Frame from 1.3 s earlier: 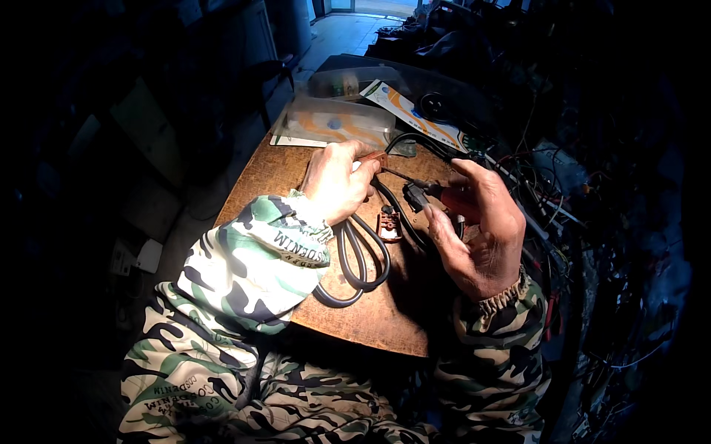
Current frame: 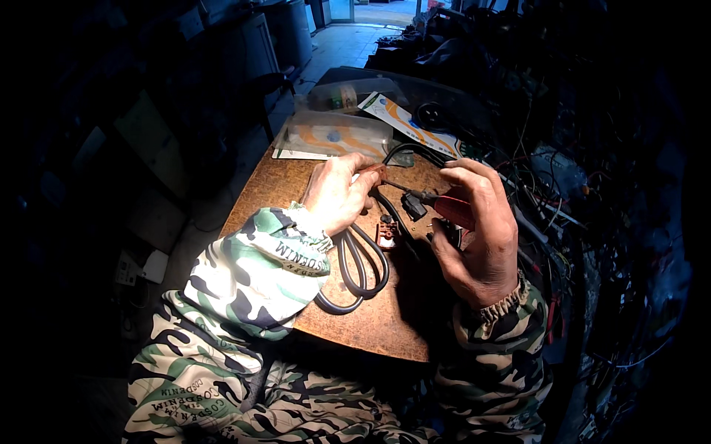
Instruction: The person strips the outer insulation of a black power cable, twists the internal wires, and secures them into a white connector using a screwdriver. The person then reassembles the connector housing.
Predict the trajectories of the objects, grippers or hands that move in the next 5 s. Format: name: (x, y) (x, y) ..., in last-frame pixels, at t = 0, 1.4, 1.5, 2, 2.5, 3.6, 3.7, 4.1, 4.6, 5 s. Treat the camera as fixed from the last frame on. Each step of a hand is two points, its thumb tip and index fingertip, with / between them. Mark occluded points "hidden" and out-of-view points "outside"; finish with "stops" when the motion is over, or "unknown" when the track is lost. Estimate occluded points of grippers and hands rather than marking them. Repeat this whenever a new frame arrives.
red-handled screwdriver: (438, 203) (443, 197) (438, 195) (438, 195) (466, 195) (423, 174) stops
white connector in brown housing half: (373, 173) (375, 175) (375, 175) (375, 175) (382, 178) (378, 164) (376, 164) (398, 188) (398, 172) (411, 176)
left hand: (377, 173)/(378, 167) (380, 175)/(381, 170) (380, 176)/(381, 171) (381, 177)/(382, 169) (385, 173)/(385, 172) (364, 151)/(385, 162) (367, 152)/(387, 157) (399, 196)/(400, 174) (381, 177)/(391, 168) (389, 182)/(404, 172)
right hand: (438, 204)/(450, 181) (446, 204)/(460, 180) (447, 210)/(458, 188) (454, 210)/(456, 196) (465, 203)/(474, 183) (400, 208)/(402, 194) (408, 205)/(411, 191) (418, 201)/(420, 181) (421, 206)/(422, 191) (426, 208)/(439, 158)

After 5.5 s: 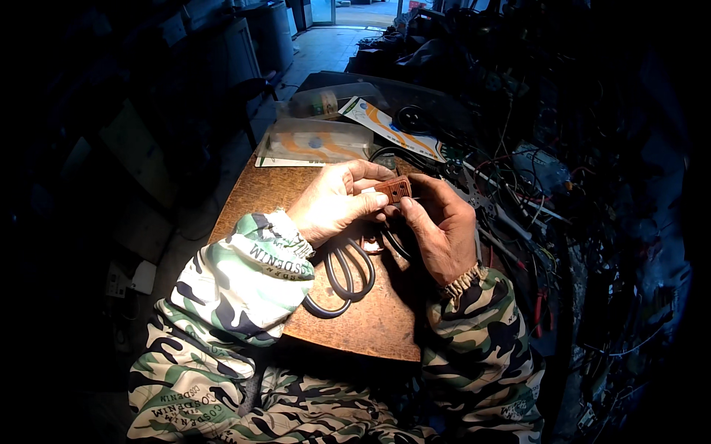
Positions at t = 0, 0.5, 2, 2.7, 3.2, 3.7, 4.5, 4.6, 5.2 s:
white connector in brown housing half: (389, 191) (388, 208) (379, 180) (387, 194) (392, 199) (391, 199) (394, 196) (394, 196) (399, 200)
left hand: (389, 196)/(391, 178) (384, 214)/(396, 168) (366, 169)/(371, 174) (376, 180)/(377, 186) (380, 187)/(383, 192) (377, 185)/(381, 191) (382, 185)/(384, 191) stops
right hand: (406, 202)/(410, 180) (396, 213)/(399, 196) (458, 208)/(466, 201) (424, 199)/(421, 202) (415, 208)/(415, 212) (420, 209)/(413, 209) (411, 213)/(410, 218) stops

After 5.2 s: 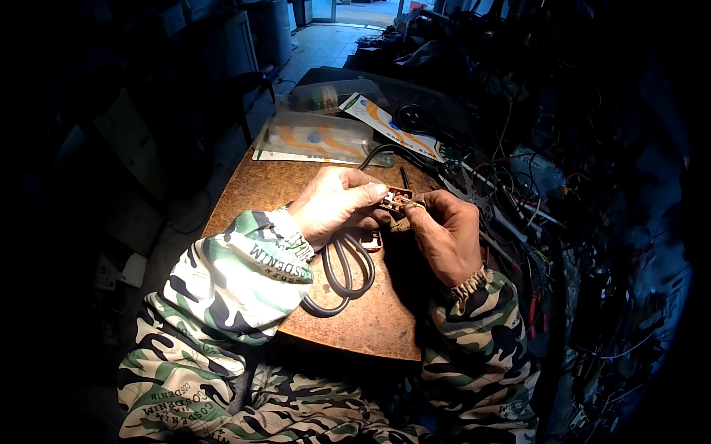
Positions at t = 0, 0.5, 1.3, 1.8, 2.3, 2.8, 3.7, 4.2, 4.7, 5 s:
left hand: (382, 184)/(382, 191) (373, 177)/(379, 188) (375, 176)/(387, 186) (378, 174)/(389, 186) (376, 174)/(385, 185) (380, 180)/(388, 187) (382, 181)/(390, 184) (387, 188)/(393, 191) (394, 194)/(398, 195) (395, 194)/(401, 193)
right hand: (408, 209)/(407, 213) (410, 209)/(410, 213) (412, 204)/(410, 206) (411, 203)/(408, 203) (409, 204)/(406, 201) (404, 206)/(405, 202) (426, 195)/(413, 189) (422, 203)/(420, 200) (425, 210)/(428, 207) (425, 211)/(428, 209)

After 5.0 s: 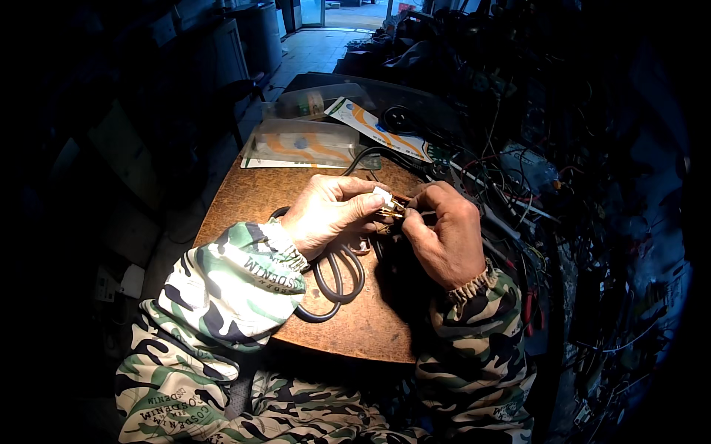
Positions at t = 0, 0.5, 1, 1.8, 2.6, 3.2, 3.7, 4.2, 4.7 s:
white connector in brown housing half: (390, 203) (385, 203) (381, 201) (385, 202) (379, 203) (376, 206) (378, 202) stops
left hand: (381, 196)/(388, 195) (380, 198)/(387, 199) (375, 192)/(382, 196) (371, 190)/(382, 195) (378, 198)/(383, 197) (376, 195)/(380, 200) (371, 189)/(378, 198) (369, 186)/(374, 196) (367, 183)/(374, 195)
right hand: (412, 212)/(415, 209) (404, 210)/(405, 206) (404, 209)/(403, 200) (403, 205)/(405, 202) (397, 206)/(402, 202) (392, 207)/(394, 205) (391, 217)/(393, 195) (391, 218)/(392, 205) (394, 215)/(395, 199)

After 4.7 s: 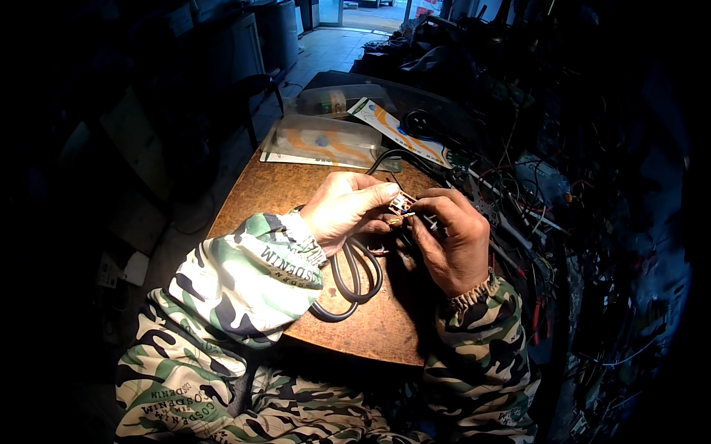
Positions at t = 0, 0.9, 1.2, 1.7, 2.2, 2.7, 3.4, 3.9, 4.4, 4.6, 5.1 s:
left hand: (393, 186)/(399, 198) (397, 195)/(397, 200) (395, 193)/(395, 196) (392, 184)/(391, 180) (399, 203)/(394, 188) (399, 210)/(401, 191) (404, 216)/(404, 200) (393, 202)/(396, 197) stops
right hand: (417, 219)/(420, 204) (411, 218)/(414, 213) (410, 226)/(412, 211) (430, 214)/(427, 203) (422, 216)/(425, 213) (422, 213)/(425, 207) (419, 215)/(419, 214) (422, 213)/(426, 201) (413, 222)/(415, 208) (424, 222)/(425, 209) (430, 226)/(430, 213)

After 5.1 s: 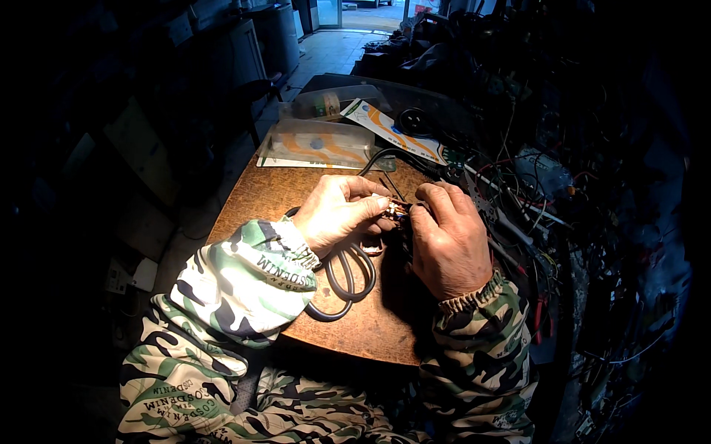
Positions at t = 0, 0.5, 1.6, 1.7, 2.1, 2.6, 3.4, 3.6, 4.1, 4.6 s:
white connector in brown housing half: (392, 209) (394, 209) (385, 208) (384, 208) (383, 208) (377, 208) (386, 208) (393, 209) (385, 206) (378, 204)
right hand: (418, 224)/(418, 210) (414, 223)/(414, 212) (404, 220)/(408, 212) (402, 219)/(406, 212) (402, 221)/(405, 215) (407, 215)/(403, 206) (405, 226)/(407, 224) (406, 230)/(411, 216) (408, 228)/(411, 214) (410, 224)/(408, 224)

